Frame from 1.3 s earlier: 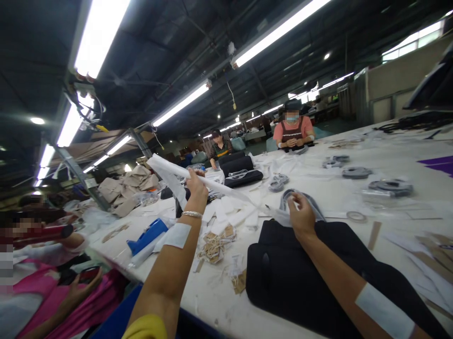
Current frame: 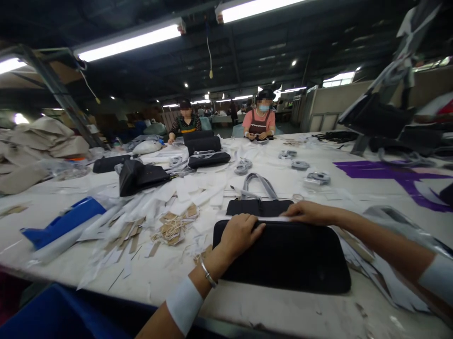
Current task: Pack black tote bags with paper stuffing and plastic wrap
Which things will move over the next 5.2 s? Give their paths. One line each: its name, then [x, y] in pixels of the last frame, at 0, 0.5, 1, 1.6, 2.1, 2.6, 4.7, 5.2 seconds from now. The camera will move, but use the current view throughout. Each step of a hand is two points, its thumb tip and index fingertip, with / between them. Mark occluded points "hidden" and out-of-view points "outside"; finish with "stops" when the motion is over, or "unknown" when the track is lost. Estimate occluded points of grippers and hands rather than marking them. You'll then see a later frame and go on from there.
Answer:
black tote bag: [280, 249] [276, 236] [270, 242] [274, 246] [275, 246] [278, 245] [279, 225] [280, 158]
long translucent white wrap strip: [275, 218] [393, 259] [425, 275] [425, 275] hidden hidden hidden outside
left hand: [265, 225]/[259, 225] [243, 224]/[243, 213] unknown
right hand: [288, 216]/[283, 216] [293, 234]/[291, 229] [312, 230]/[307, 224] [306, 228]/[302, 228] [342, 248]/[332, 243] unknown

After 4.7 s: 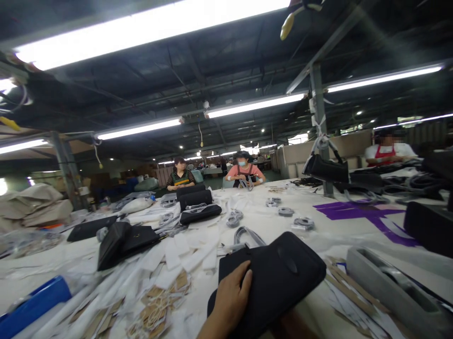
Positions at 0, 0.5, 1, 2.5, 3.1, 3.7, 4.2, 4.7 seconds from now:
black tote bag: [265, 279] [251, 214] [258, 294] [260, 301] stops
long translucent white wrap strip: hidden [196, 130] [315, 277] hidden [174, 294] [182, 304] [201, 282] [243, 298]
left hand: [250, 271]/[250, 261] [248, 226]/[257, 217] [270, 298]/[277, 288] [185, 302]/[181, 307] [167, 281]/[161, 285] [167, 283]/[165, 283] [195, 271]/[197, 262] [266, 303]/[268, 281]

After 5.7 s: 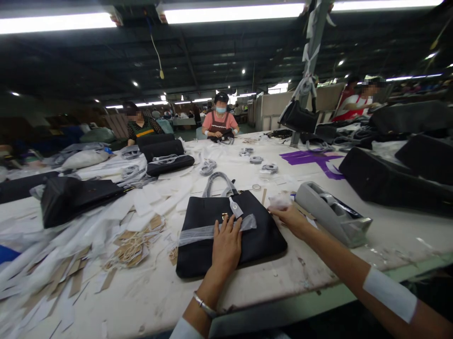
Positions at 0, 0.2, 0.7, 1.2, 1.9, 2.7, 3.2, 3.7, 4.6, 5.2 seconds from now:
long translucent white wrap strip: [216, 231] [214, 231] [216, 231] [215, 230] [215, 230] [223, 231] [224, 229] [230, 227] stops
right hand: [270, 206]/[272, 203] [302, 182]/[294, 183] [279, 212]/[280, 205] [312, 179]/[310, 179] [300, 191]/[301, 191] [232, 229]/[223, 221] [231, 229]/[224, 216] [224, 243]/[215, 229] [220, 251]/[209, 237] [234, 248]/[220, 239]

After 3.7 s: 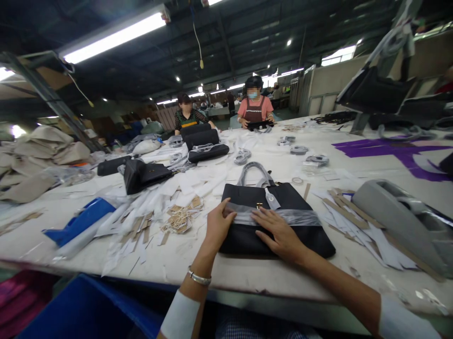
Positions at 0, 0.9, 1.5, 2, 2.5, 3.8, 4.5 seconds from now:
left hand: [235, 213]/[231, 198] [224, 219]/[222, 200] [261, 239]/[253, 218] stops
right hand: [259, 231]/[250, 216] [254, 238]/[244, 223] [269, 238]/[255, 226] [439, 208]/[439, 211] [452, 192]/outside outside [259, 213]/[262, 212]

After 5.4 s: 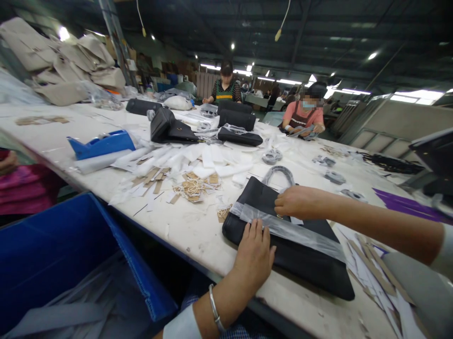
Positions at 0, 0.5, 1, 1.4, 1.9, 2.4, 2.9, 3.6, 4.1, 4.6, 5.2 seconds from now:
long translucent white wrap strip: [285, 229] [281, 229] [281, 229] [281, 231] [282, 232] [285, 231] [275, 227] [280, 227] stops
left hand: [276, 247]/[268, 227] [274, 247]/[266, 227] [274, 247]/[267, 230] [274, 248]/[266, 229] [274, 247]/[266, 230] [274, 248]/[267, 229] [271, 246]/[267, 231] [272, 252]/[276, 232] [274, 253]/[275, 234] [274, 253]/[277, 235] [278, 252]/[275, 231]
right hand: [286, 210]/[284, 215] [258, 212]/[260, 215] [255, 212]/[259, 215] [255, 210]/[258, 214] [245, 210]/[248, 213] [239, 200]/[234, 197] [230, 215]/[226, 202] outside outside outside outside

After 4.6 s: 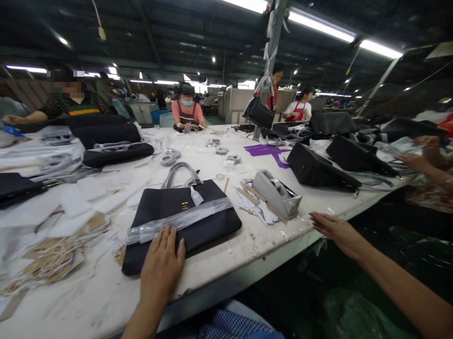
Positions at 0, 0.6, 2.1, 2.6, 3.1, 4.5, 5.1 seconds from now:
left hand: [182, 245]/[182, 227] [185, 242]/[178, 226] [181, 245]/[173, 234] [181, 245]/[173, 234] [181, 245]/[173, 234] [182, 240]/[172, 222] [180, 248]/[163, 234]
right hand: [313, 214]/[310, 215] [328, 204]/[313, 200] [157, 227]/[163, 226] [162, 213]/[169, 214] [142, 235]/[148, 235] [121, 235]/[127, 235] [169, 208]/[176, 211]

